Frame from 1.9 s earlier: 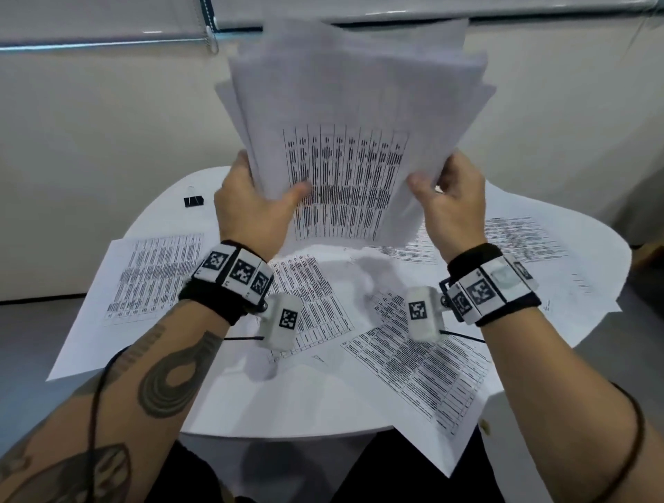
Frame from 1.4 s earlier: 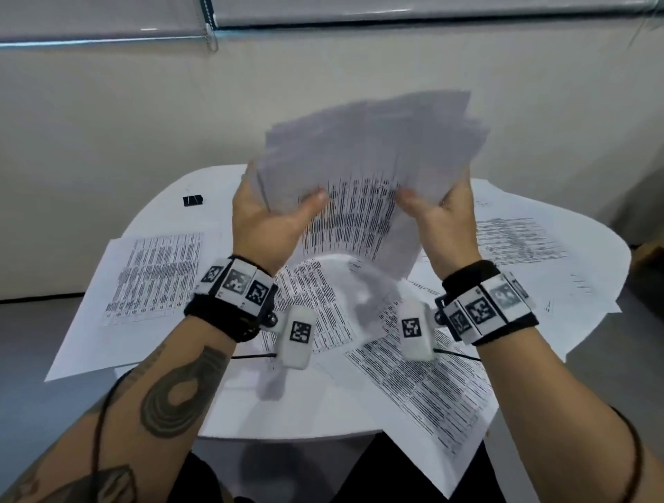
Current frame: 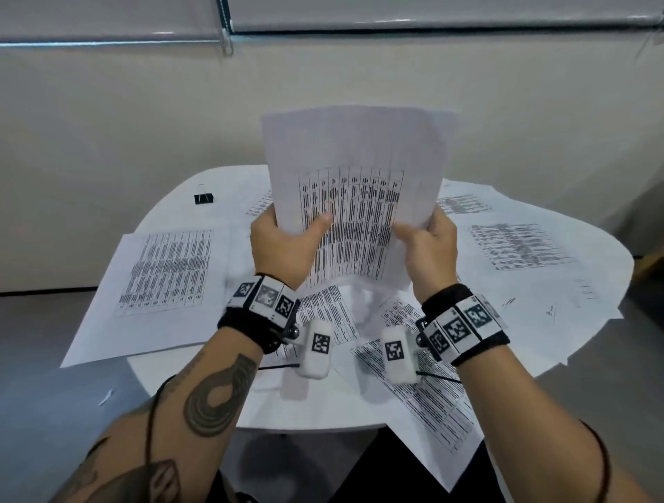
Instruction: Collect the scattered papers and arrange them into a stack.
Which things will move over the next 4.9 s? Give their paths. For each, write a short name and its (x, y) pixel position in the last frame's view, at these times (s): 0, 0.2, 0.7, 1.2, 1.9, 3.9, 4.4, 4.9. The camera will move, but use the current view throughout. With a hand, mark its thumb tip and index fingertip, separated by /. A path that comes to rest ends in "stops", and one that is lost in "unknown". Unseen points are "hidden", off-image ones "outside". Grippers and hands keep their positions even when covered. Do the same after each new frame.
stack of printed papers: (355, 199) (354, 208) (356, 203) (225, 206) (163, 289) stops
bunch of printed papers: (521, 249) (521, 249) (521, 249) (521, 249) (521, 249) hidden (562, 100) (404, 243)
left hand: (328, 214)/(312, 210) (325, 226)/(312, 226) (305, 256)/(302, 248) (187, 249)/(180, 249) (127, 332)/(118, 321) (338, 328)/(337, 260) (338, 328)/(338, 260) (296, 238)/(305, 243)
right hand: (395, 225)/(403, 203) (391, 247)/(392, 226) (390, 257)/(390, 236) (334, 263)/(331, 251) (344, 316)/(371, 256) unknown

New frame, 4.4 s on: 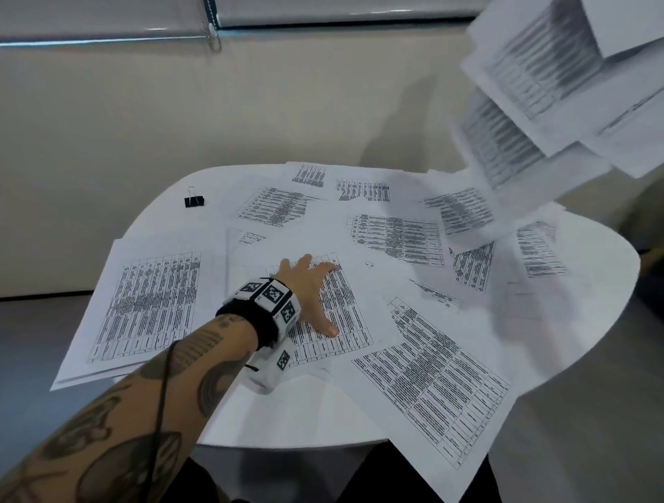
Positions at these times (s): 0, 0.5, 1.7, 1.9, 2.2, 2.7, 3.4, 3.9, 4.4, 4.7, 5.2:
bunch of printed papers: (565, 93) (393, 256) (389, 284) (385, 297) (384, 291) (382, 277) (418, 294) (432, 129) (388, 154) (401, 103) (405, 105)
left hand: (333, 336)/(332, 265) (287, 243)/(297, 248) (309, 279)/(315, 263) (310, 302)/(310, 299) (315, 296)/(315, 302) (317, 309)/(312, 287) (305, 279)/(278, 263) (330, 139)/(268, 113) (310, 188)/(295, 189) (326, 138)/(300, 136) (314, 149)/(269, 139)
right hand: (611, 64)/(610, 81) (476, 226)/(478, 230) (461, 277)/(462, 262) (460, 284)/(462, 280) (458, 276)/(455, 258) (451, 253)/(473, 250) (477, 247)/(473, 227) (503, 126)/(512, 129) (436, 146)/(461, 135) (480, 56)/(499, 51) (461, 98)/(477, 80)

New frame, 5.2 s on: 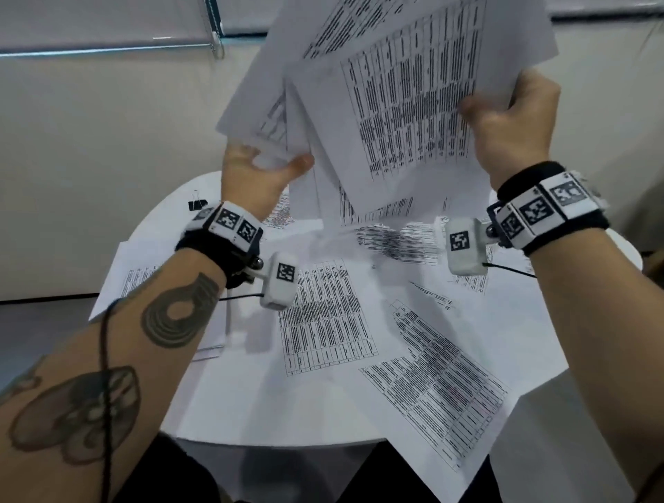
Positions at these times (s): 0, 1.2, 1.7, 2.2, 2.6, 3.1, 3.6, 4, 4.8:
bunch of printed papers: (399, 109) (376, 124) (380, 138) (380, 151) (375, 164) (373, 182) (379, 189) (397, 174) (405, 192)
left hand: (312, 152)/(269, 143) (318, 141)/(279, 139) (313, 154)/(277, 163) (277, 107)/(270, 116) (275, 128)/(276, 129) (324, 199)/(279, 171) (312, 198)/(301, 179) (308, 225)/(300, 202) (316, 235)/(317, 241)
right hand: (456, 101)/(471, 84) (425, 119)/(446, 105) (430, 124)/(447, 110) (427, 173)/(438, 154) (425, 169)/(436, 147) (422, 184)/(431, 151) (429, 165)/(438, 140) (459, 148)/(464, 142) (461, 199)/(467, 198)

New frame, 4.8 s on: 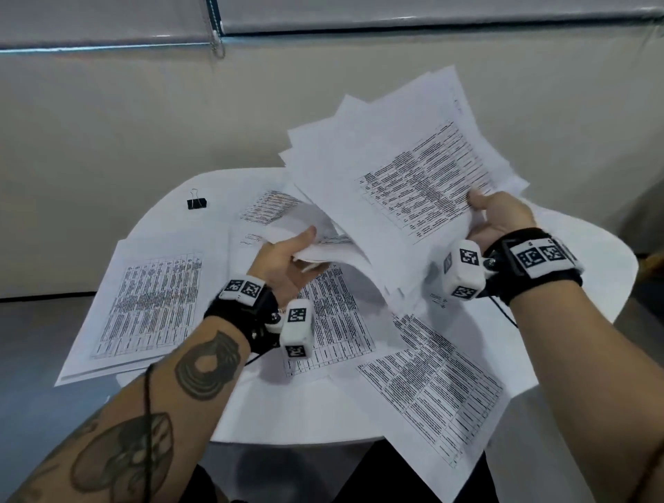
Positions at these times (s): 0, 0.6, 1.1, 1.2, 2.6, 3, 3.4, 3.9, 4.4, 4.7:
bunch of printed papers: (405, 192) (401, 291) (372, 224) (373, 206) (387, 207) (377, 227) (361, 275) (369, 274) (366, 278) (364, 285)
left hand: (315, 234)/(316, 240) (290, 245)/(289, 243) (313, 219)/(313, 195) (310, 201)/(309, 178) (280, 159)/(285, 155) (281, 187)/(285, 187) (309, 194)/(314, 196) (236, 49)/(250, 55) (289, 265)/(290, 270) (322, 293)/(313, 284)
right hand: (460, 200)/(465, 199) (446, 247)/(460, 250) (423, 194)/(445, 187) (419, 186)/(438, 188) (447, 186)/(451, 181) (431, 203)/(466, 213) (402, 250)/(426, 264) (425, 253)/(440, 268) (437, 228)/(427, 248) (416, 259)/(434, 253)

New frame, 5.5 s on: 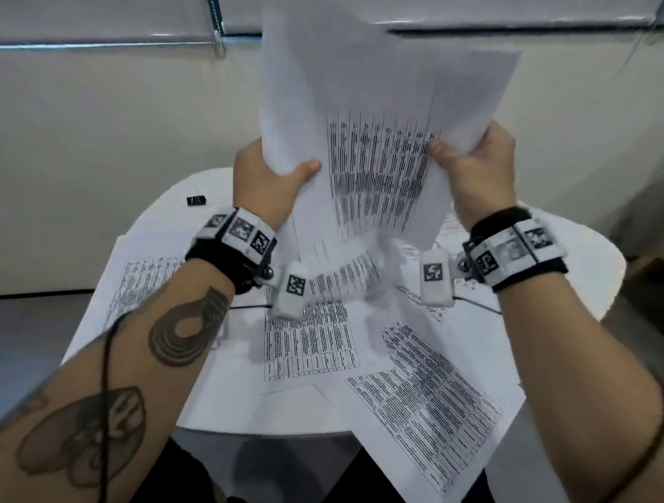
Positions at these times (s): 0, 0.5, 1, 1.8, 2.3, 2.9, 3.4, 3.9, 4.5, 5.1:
bunch of printed papers: (376, 161) (387, 150) (371, 177) (355, 193) (363, 184) (363, 192) (353, 195) (331, 169) (166, 293) (159, 297)
left hand: (321, 165)/(301, 151) (321, 173)/(305, 165) (322, 199)/(304, 189) (329, 192)/(307, 180) (332, 178)/(313, 173) (331, 191)/(320, 196) (322, 188)/(303, 189) (276, 159)/(265, 152) (126, 287)/(101, 299) (323, 390)/(330, 293)
right hand: (426, 146)/(441, 124) (445, 144)/(471, 135) (422, 175)/(432, 150) (403, 178)/(413, 170) (410, 189)/(421, 177) (408, 197)/(425, 191) (402, 199)/(418, 180) (392, 174)/(399, 162) (397, 359)/(402, 293) (402, 352)/(433, 291)

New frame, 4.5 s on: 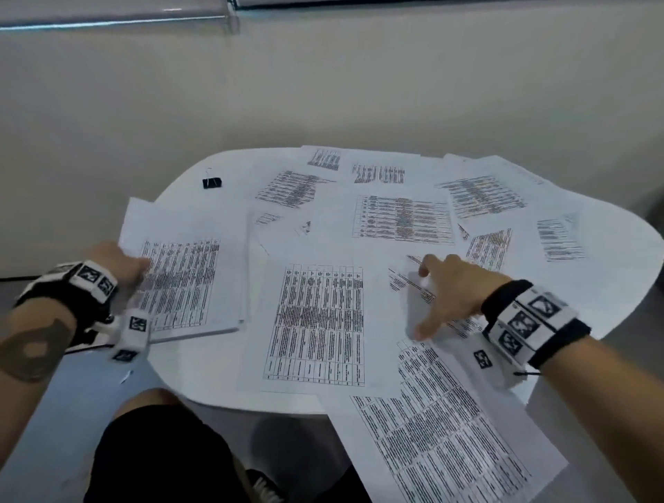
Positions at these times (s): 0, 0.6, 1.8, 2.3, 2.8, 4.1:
printed sheet with a table: (316, 324) (330, 322) (352, 343) (353, 345) (371, 336) (422, 290)
printed sheet with a table: (438, 427) (438, 427) (453, 430) (456, 430) (463, 439) (439, 353)
left hand: (147, 268)/(123, 280) (342, 373)/(348, 276) (375, 388)/(360, 289) (376, 389)/(360, 290) (396, 374)/(367, 289) (377, 233)/(358, 199)
right hand: (417, 344)/(422, 278) (422, 337)/(455, 275) (434, 350)/(460, 279) (446, 338)/(469, 283) (450, 351)/(470, 302) (455, 263)/(473, 259)

